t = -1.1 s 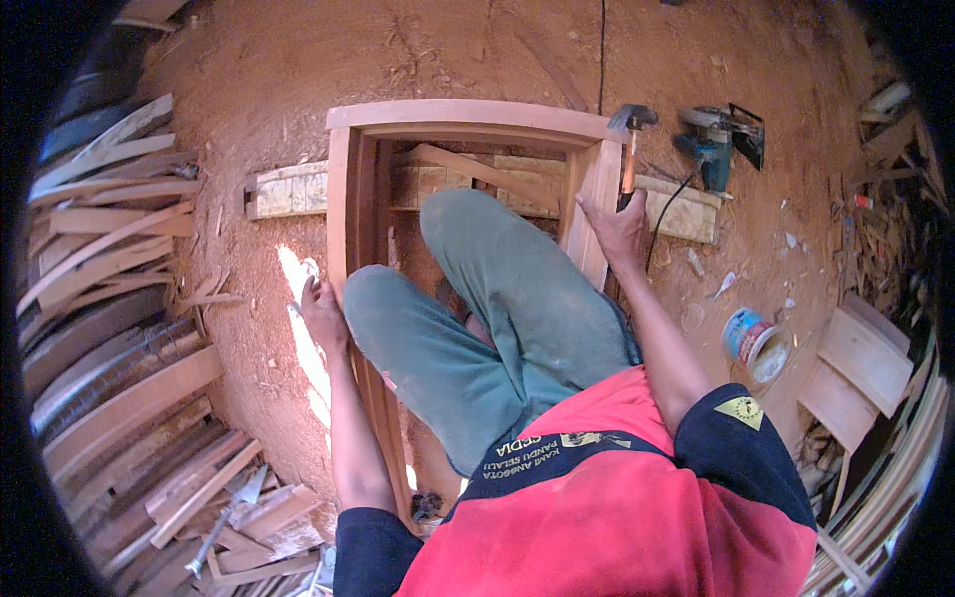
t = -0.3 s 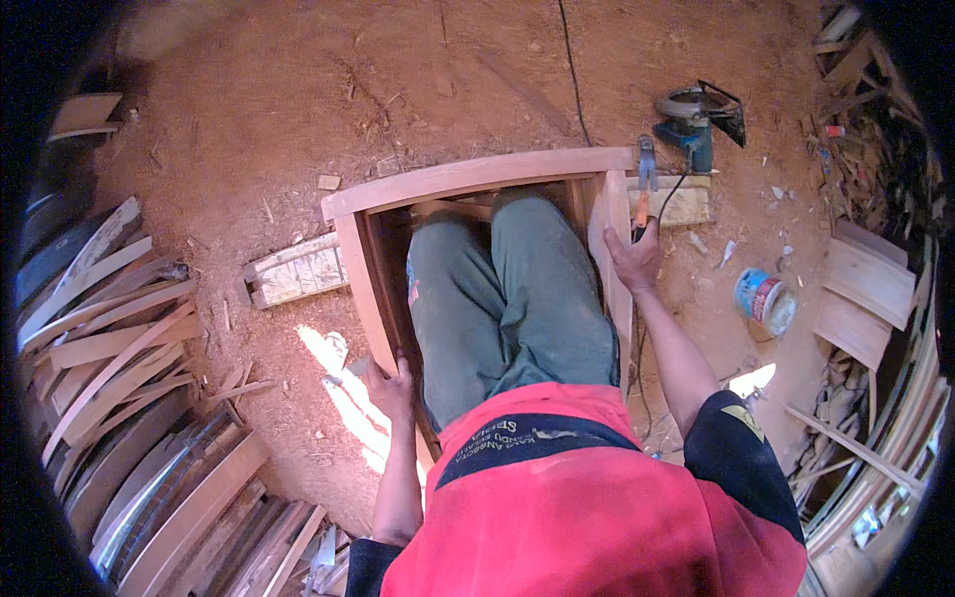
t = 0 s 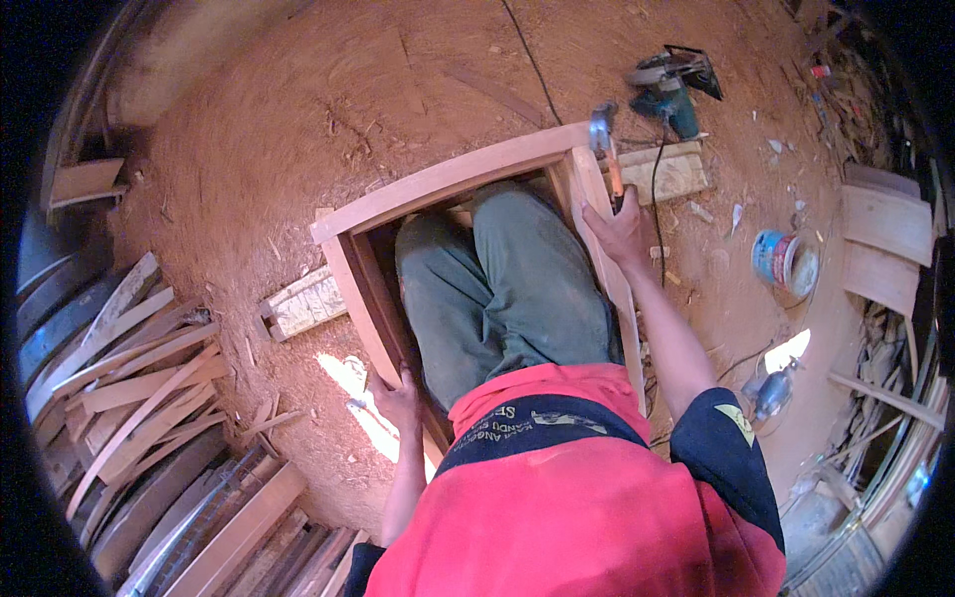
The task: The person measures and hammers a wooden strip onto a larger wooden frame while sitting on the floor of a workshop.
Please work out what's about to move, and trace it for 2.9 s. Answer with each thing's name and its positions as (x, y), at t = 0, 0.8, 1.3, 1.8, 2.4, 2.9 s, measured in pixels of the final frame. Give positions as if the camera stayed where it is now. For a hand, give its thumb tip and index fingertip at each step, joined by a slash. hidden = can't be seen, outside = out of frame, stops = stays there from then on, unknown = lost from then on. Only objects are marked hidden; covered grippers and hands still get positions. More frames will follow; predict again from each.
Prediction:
claw hammer with orange handle: (612, 164) (598, 147) (590, 128) (575, 114) (674, 178) (620, 142)
large wooden frame: (452, 173) (445, 168) (435, 153) (428, 139) stops
left hand: (404, 368)/(381, 368) (393, 359)/(379, 358) (385, 343)/(369, 350) (378, 331)/(350, 330) (581, 135)/(558, 92) (574, 148)/(549, 102)
right hand: (583, 205)/(619, 198) (578, 195)/(608, 181) (569, 177)/(600, 161) (559, 154)/(589, 146) (659, 199)/(659, 205) (626, 171)/(625, 161)

